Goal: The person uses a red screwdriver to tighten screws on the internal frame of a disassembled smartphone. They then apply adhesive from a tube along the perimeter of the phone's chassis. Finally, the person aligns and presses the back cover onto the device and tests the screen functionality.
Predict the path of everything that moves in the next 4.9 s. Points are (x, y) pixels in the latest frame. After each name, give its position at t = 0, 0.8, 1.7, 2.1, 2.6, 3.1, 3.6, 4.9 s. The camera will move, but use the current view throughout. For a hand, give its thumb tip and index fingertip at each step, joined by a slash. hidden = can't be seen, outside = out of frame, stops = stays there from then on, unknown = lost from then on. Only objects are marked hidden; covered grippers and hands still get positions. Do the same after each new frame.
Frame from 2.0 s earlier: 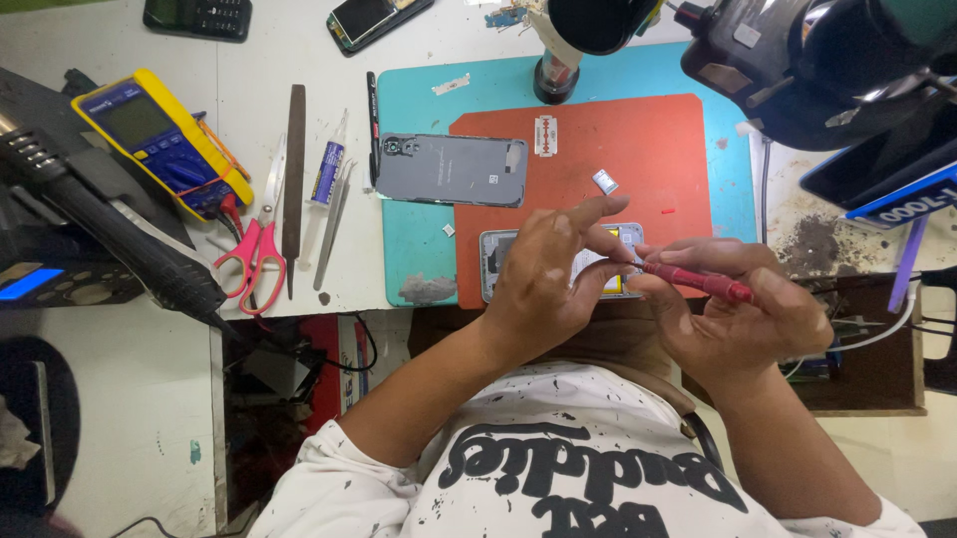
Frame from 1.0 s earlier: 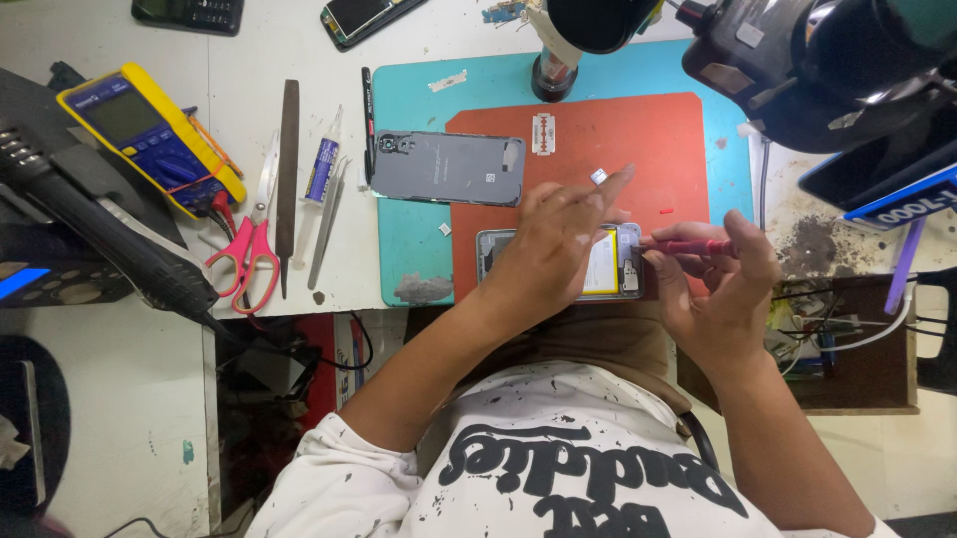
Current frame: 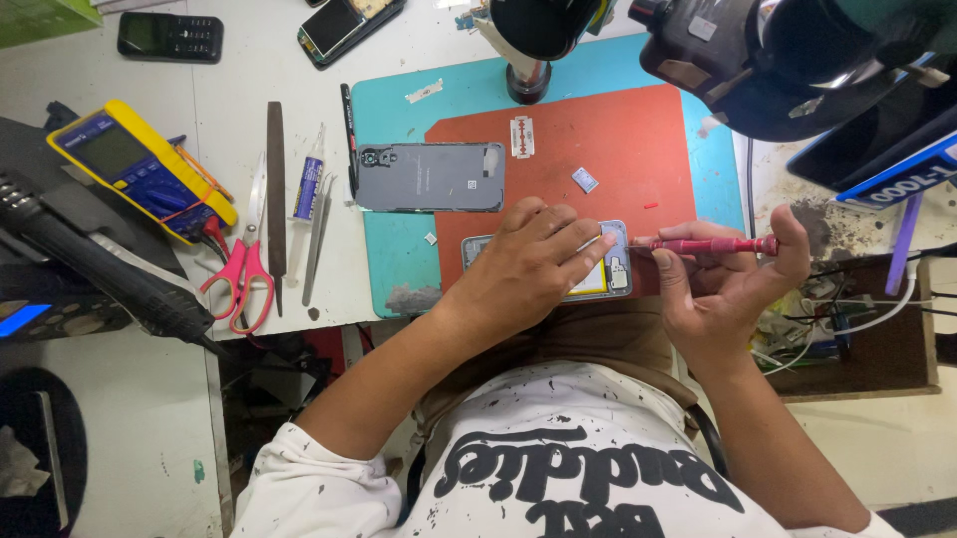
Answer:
red screwdriver: (706, 245) (702, 237) (701, 240) (697, 240) (679, 245) (664, 235) (670, 236) (692, 239)
left hand: (576, 268)/(609, 236) (581, 269)/(613, 235) (583, 272)/(610, 247) (583, 271)/(610, 246) (581, 271)/(610, 243) (529, 213)/(540, 193) (575, 208)/(569, 185) (602, 240)/(615, 215)
right hand: (664, 250)/(765, 220) (659, 243)/(763, 212) (659, 248)/(765, 213) (655, 248)/(756, 217) (642, 252)/(722, 216) (650, 250)/(668, 203) (628, 236)/(672, 214) (648, 250)/(731, 198)

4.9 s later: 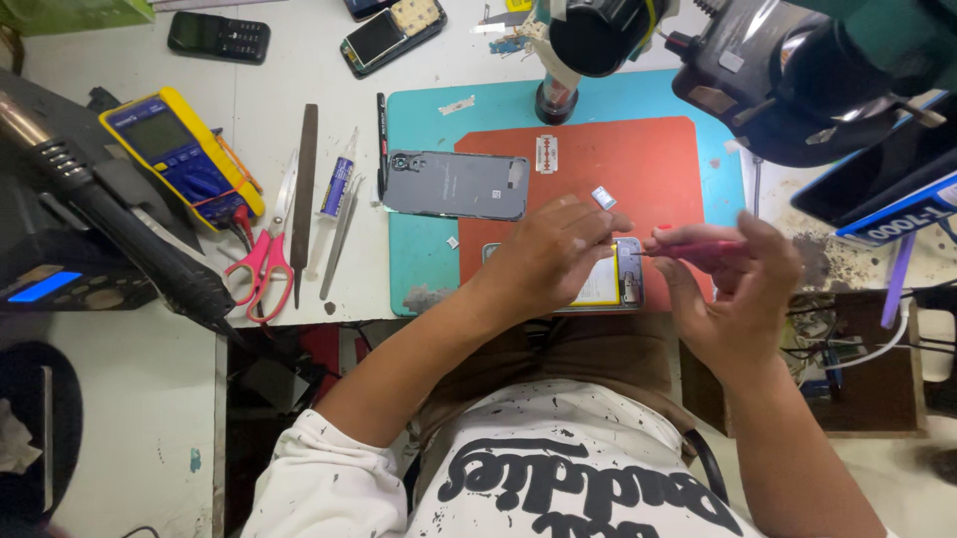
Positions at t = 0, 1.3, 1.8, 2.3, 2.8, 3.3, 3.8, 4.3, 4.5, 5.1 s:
red screwdriver: (697, 250) (669, 242) (668, 237) (660, 230) (663, 214) (671, 215) (668, 213) (666, 260) (569, 345) (336, 176)
left hand: (610, 248)/(624, 225) (634, 241)/(665, 175) (600, 240)/(651, 173) (531, 209)/(539, 157) (427, 207)/(439, 193) (409, 203)/(424, 187) (408, 204)/(423, 187) (446, 230)/(440, 212) (557, 363)/(545, 327) (358, 252)/(335, 210)
right hand: (654, 260)/(736, 210) (655, 251)/(693, 214) (647, 248)/(690, 204) (624, 230)/(661, 196) (622, 215)/(657, 177) (624, 225)/(666, 183) (623, 224)/(655, 175) (623, 263)/(640, 245) (561, 357)/(548, 322) (575, 399)/(570, 384)

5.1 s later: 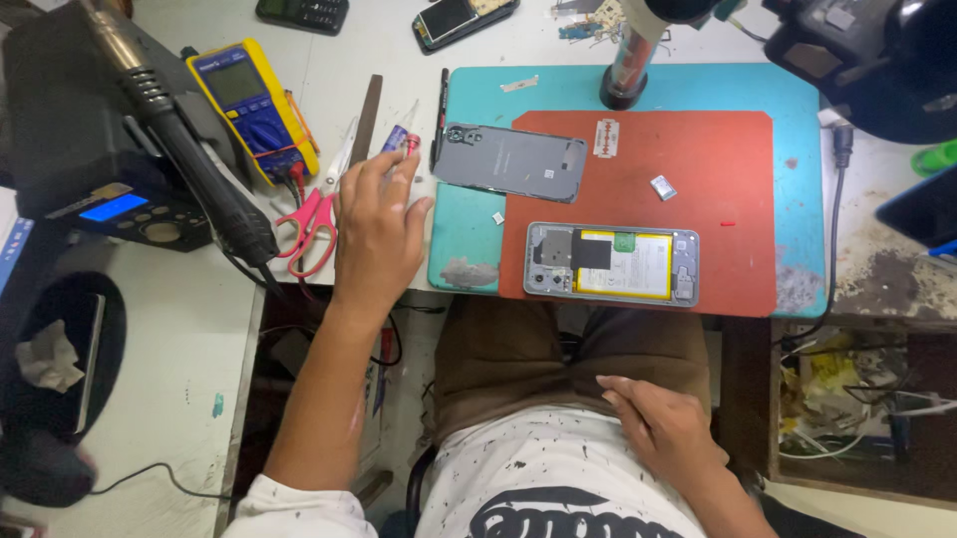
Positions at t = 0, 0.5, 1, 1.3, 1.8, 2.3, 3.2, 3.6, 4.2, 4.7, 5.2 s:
red screwdriver: (411, 146) (422, 161) (433, 176) stops
gray phone back cover: (510, 163) (539, 171) (647, 134) (672, 112) (637, 120) stops
blue T-7000 adhesive tube: outside outside outside outside outside (943, 261) (787, 302) (668, 252) (661, 241) (660, 239) (669, 237)
left hand: (425, 206)/(414, 160) (533, 177)/(538, 140) (633, 129)/(649, 117) (670, 106)/(671, 83) (532, 326)/(516, 316) (566, 423)/(562, 407) (576, 367)/(575, 358) (572, 360)/(573, 354) stops
right hand: (609, 397)/(606, 380) (628, 420)/(627, 405) (654, 421)/(656, 406) (819, 412)/(834, 402) outside outside (766, 318)/(779, 286) (624, 258)/(635, 232) (615, 243)/(628, 222) (618, 241)/(635, 219) (624, 241)/(640, 218)

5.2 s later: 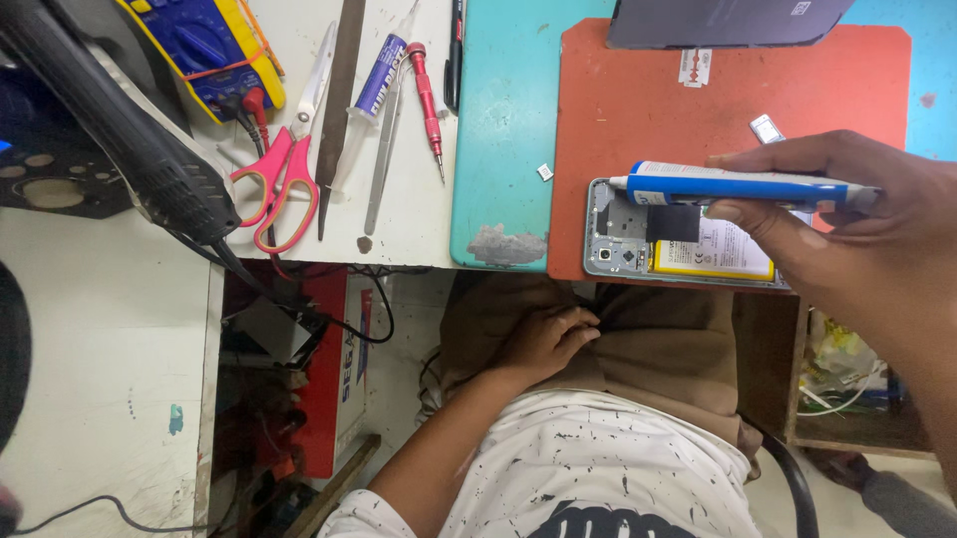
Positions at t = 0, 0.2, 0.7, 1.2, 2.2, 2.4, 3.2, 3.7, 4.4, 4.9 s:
blue T-7000 adhesive tube: (740, 188) (747, 187) (760, 187) (778, 189) (805, 196) (810, 197) (837, 200) (857, 203) (893, 208) (915, 212)
right hand: (717, 200)/(738, 167) (725, 197)/(744, 165) (736, 196)/(758, 164) (755, 201)/(780, 169) (780, 205)/(803, 179) (783, 208)/(809, 182) (803, 213)/(831, 181) (827, 209)/(856, 185) (856, 210)/(883, 187) (876, 208)/(892, 188)

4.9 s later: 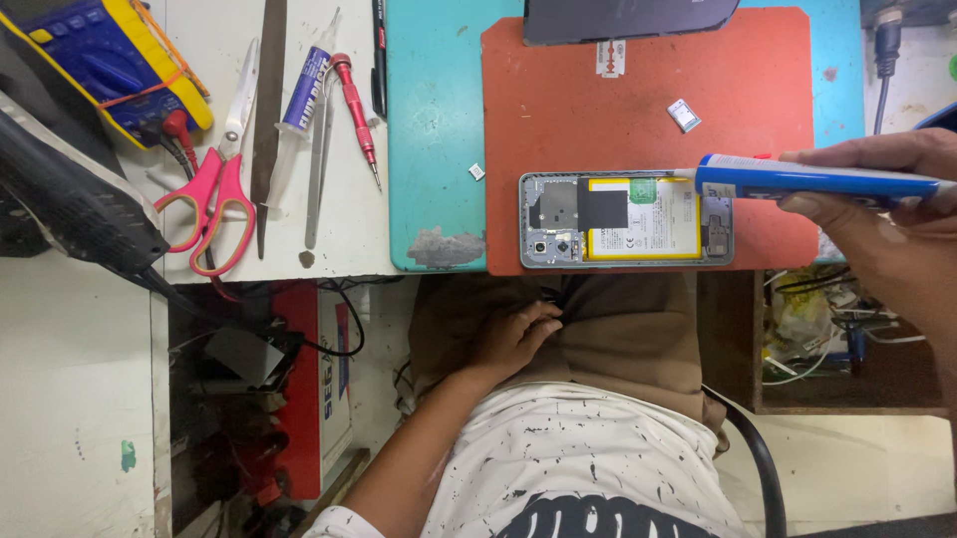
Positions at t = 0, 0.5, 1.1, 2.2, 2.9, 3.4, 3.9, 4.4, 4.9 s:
blue T-7000 adhesive tube: (818, 181) (838, 187) (858, 190) (879, 217) (883, 245) (880, 269) (878, 290) (872, 305) (774, 264)
right hand: (787, 180)/(800, 159) (814, 183)/(832, 161) (823, 189)/(834, 176) (854, 221)/(859, 192) (847, 247)/(850, 223) (851, 269)/(858, 250) (852, 289)/(875, 275) (849, 306)/(871, 283) (736, 266)/(756, 240)

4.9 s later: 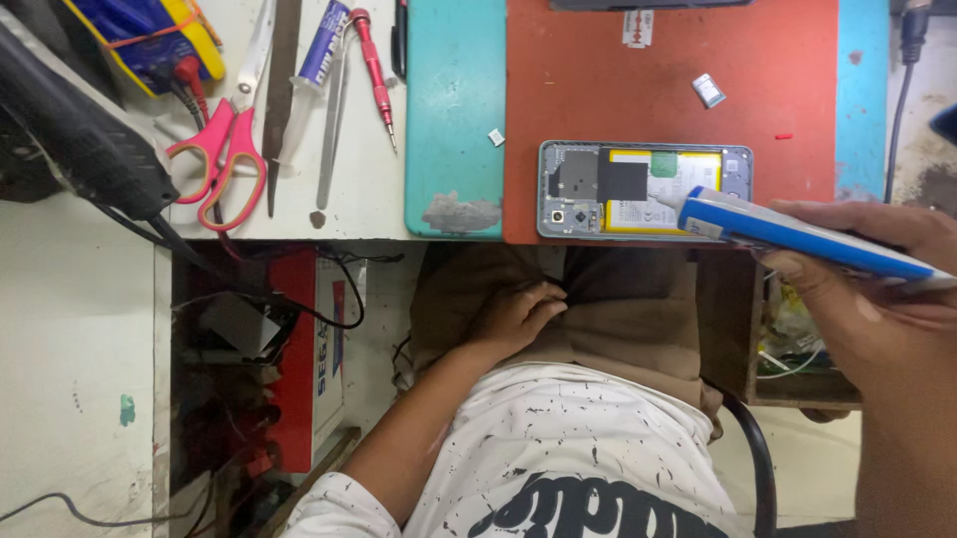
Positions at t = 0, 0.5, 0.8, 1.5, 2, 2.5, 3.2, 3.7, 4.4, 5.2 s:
blue T-7000 adhesive tube: (808, 239) (678, 164) (670, 162) (672, 183) (662, 207) (670, 232) (667, 248) (703, 256) (755, 267) (806, 277)
right hand: (768, 240)/(791, 215) (654, 172)/(683, 139) (644, 172)/(673, 142) (650, 189)/(670, 163) (637, 213)/(658, 187) (650, 235)/(666, 211) (647, 250)/(664, 223) (686, 258)/(706, 241) (741, 269)/(762, 256) (781, 276)/(807, 253)

